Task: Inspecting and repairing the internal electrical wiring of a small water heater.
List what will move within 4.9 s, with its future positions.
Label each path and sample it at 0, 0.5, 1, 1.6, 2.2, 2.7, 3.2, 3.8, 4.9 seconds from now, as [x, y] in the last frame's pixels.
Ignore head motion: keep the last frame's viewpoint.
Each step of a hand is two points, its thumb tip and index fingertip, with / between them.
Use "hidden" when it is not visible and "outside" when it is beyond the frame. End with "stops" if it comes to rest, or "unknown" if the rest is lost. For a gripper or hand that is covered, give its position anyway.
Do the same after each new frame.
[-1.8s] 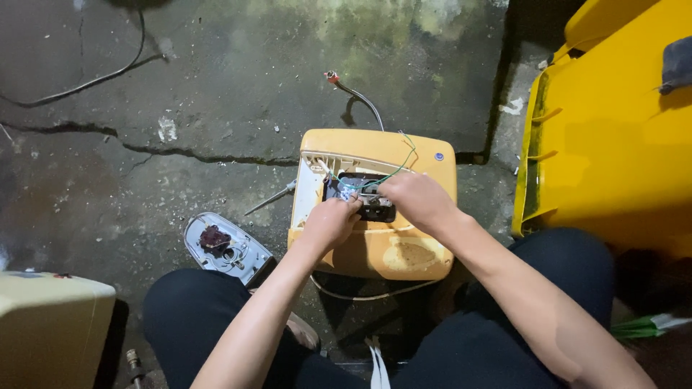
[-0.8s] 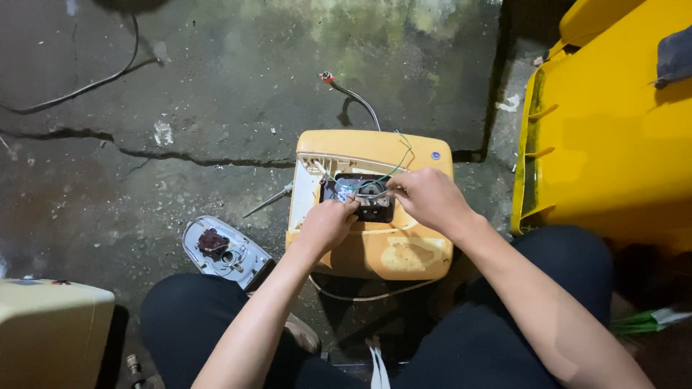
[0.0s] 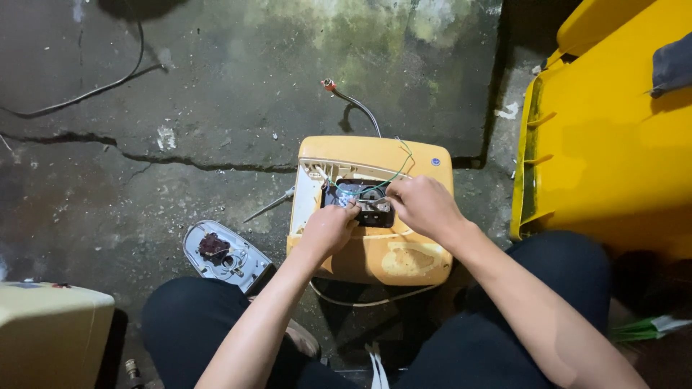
right hand: [392, 198]/[390, 198] [393, 196]/[384, 202] [397, 197]/[394, 195] [393, 199]/[393, 198] [403, 189]/[393, 198] [397, 198]/[392, 196] [392, 205]/[391, 207] [400, 199]/[390, 210] [399, 206]/[395, 204]

